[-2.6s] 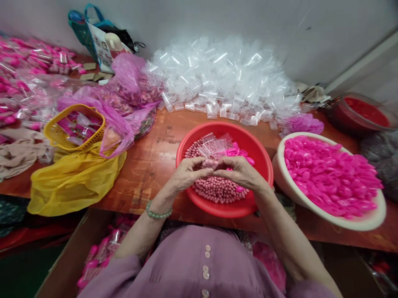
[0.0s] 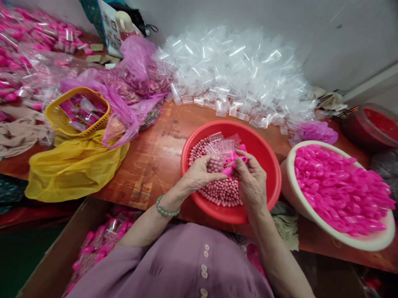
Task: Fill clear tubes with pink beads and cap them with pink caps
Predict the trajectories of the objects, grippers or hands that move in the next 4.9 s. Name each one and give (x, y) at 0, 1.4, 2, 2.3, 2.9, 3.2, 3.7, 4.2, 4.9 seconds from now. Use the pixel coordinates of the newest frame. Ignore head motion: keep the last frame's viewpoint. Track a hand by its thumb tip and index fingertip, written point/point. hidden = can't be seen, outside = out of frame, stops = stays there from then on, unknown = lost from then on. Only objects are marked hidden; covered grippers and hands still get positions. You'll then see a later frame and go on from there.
pink plastic cap: (240, 161) (246, 166) (221, 159) (229, 162) (236, 160) (226, 156) (222, 156) (221, 157) (219, 158)
left hand: (232, 178)/(223, 163) (223, 165)/(228, 166) (228, 172)/(226, 170) (227, 173)/(225, 171) (225, 178)/(228, 170) (219, 167)/(227, 167) (224, 166)/(227, 169) (227, 166)/(227, 169) (226, 164)/(224, 169)
right hand: (236, 158)/(233, 152) (246, 166)/(248, 160) (224, 159)/(225, 154) (232, 164)/(232, 158) (235, 164)/(235, 158) (229, 154)/(233, 153) (224, 156)/(228, 154) (223, 157)/(226, 156) (211, 174)/(218, 150)

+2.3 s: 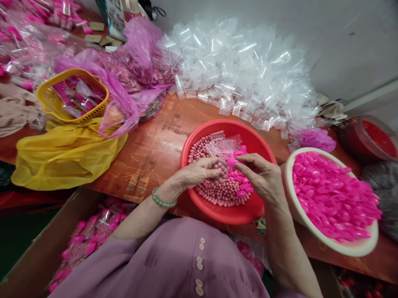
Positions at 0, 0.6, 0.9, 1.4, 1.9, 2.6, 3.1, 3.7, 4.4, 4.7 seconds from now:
pink plastic cap: (231, 162) (238, 161) (229, 157) (224, 156) (223, 156) (221, 157) (222, 159) (225, 161) (224, 163) (220, 158)
left hand: (228, 173)/(226, 171) (225, 179)/(230, 170) (220, 167)/(228, 167) (227, 166)/(228, 169) (229, 167)/(228, 169) (229, 165)/(225, 169) (228, 166)/(224, 170) (227, 167)/(226, 171) (227, 168)/(226, 173) (224, 164)/(226, 168)
right hand: (234, 164)/(234, 158) (238, 165)/(237, 159) (232, 155)/(235, 153) (226, 156)/(231, 155) (225, 157)/(229, 156) (210, 173)/(221, 149) (212, 174)/(221, 149) (220, 168)/(222, 153) (217, 172)/(221, 155) (209, 173)/(221, 148)

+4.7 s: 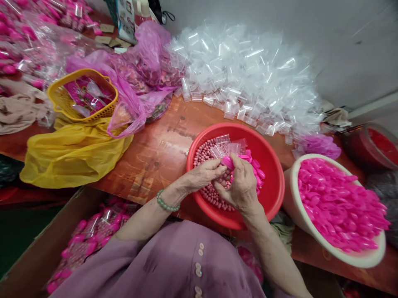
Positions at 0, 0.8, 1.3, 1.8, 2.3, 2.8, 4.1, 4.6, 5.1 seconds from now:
clear tube for pink beads: (226, 175) (222, 177) (220, 175) (215, 176) (169, 201) hidden hidden hidden hidden
pink plastic cap: (228, 162) (223, 163) (223, 163) (217, 166) (165, 194) hidden hidden hidden hidden
clear tube for pink beads: hidden hidden hidden hidden hidden (215, 152) hidden (208, 175) (216, 173)
left hand: (232, 168)/(233, 172) (232, 170)/(229, 173) (228, 148)/(232, 160) (222, 152)/(219, 163) (166, 186)/(174, 191) (106, 201)/(108, 207) (209, 175)/(212, 166) (202, 175)/(212, 164) (221, 179)/(222, 174)
right hand: (215, 177)/(229, 152) (216, 176)/(224, 155) (215, 178)/(225, 154) (211, 176)/(217, 156) (234, 164)/(234, 157) (215, 157)/(217, 150) (208, 168)/(206, 166) (207, 192)/(206, 185) (228, 184)/(217, 176)

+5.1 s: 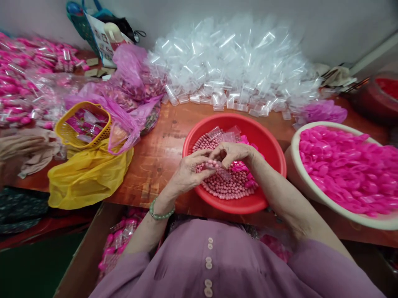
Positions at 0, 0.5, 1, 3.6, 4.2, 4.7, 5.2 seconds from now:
clear tube for pink beads: (210, 165) (212, 159) (207, 152) (202, 153) (203, 148) (204, 149) (208, 154)
left hand: (216, 169)/(217, 165) (220, 165)/(216, 163) (215, 156)/(216, 152) (208, 160)/(209, 145) (212, 156)/(209, 142) (214, 155)/(211, 144) (221, 157)/(213, 154)
right hand: (223, 172)/(213, 168) (220, 164)/(216, 149) (218, 163)/(207, 144) (226, 178)/(222, 175) (246, 160)/(243, 160) (238, 171)/(236, 169) (234, 146)/(231, 143)

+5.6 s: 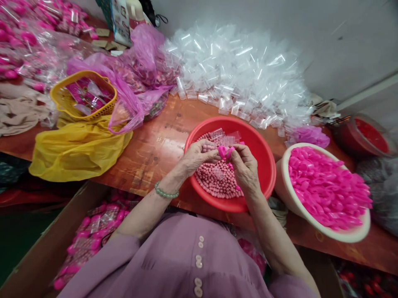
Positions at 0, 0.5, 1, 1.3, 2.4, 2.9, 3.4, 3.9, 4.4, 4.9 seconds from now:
clear tube for pink beads: (210, 149) (210, 151) (213, 153) (212, 154) (213, 156) (211, 157) (211, 155) (210, 159) (178, 171) hidden
pink plastic cap: (225, 151) (222, 149) (221, 143) (216, 146) (215, 146) (213, 146) (215, 143) (212, 148) (182, 157) hidden
left hand: (224, 151)/(214, 148) (224, 157)/(216, 152) (223, 161)/(222, 155) (223, 161)/(223, 157) (226, 157)/(218, 159) (223, 156)/(219, 157) (212, 130)/(222, 143) (214, 136)/(213, 147) (181, 154)/(185, 168) (114, 213)/(107, 219)
right hand: (231, 150)/(229, 147) (221, 152)/(217, 143) (220, 144)/(220, 136) (217, 148)/(215, 143) (206, 166)/(212, 138) (208, 161)/(210, 139) (202, 161)/(211, 135) (205, 162)/(209, 138) (218, 163)/(218, 151) (216, 175)/(217, 168)

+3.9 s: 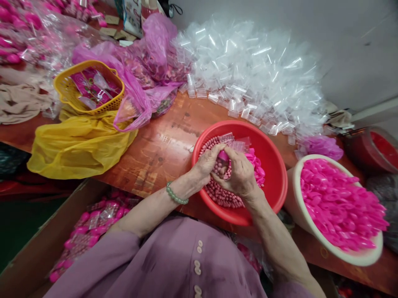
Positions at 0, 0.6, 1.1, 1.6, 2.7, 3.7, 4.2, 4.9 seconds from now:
clear tube for pink beads: (221, 167) (188, 180) hidden hidden hidden hidden hidden hidden
pink plastic cap: (223, 156) (193, 165) hidden hidden hidden hidden hidden hidden
clear tube for pink beads: hidden (226, 181) (224, 177) hidden (232, 166) (234, 164) (231, 162) (235, 169)
left hand: (227, 142)/(224, 154) (193, 162)/(195, 176) (114, 212)/(107, 217) (178, 179)/(186, 170) (234, 174)/(236, 164) (236, 171)/(237, 164) (238, 170)/(231, 168) (243, 174)/(240, 170)
right hand: (214, 169)/(221, 145) (228, 171)/(228, 158) (223, 181)/(224, 174) (217, 183)/(213, 184) (232, 177)/(227, 172) (234, 173)/(229, 162) (232, 170)/(242, 168) (250, 164)/(249, 163)

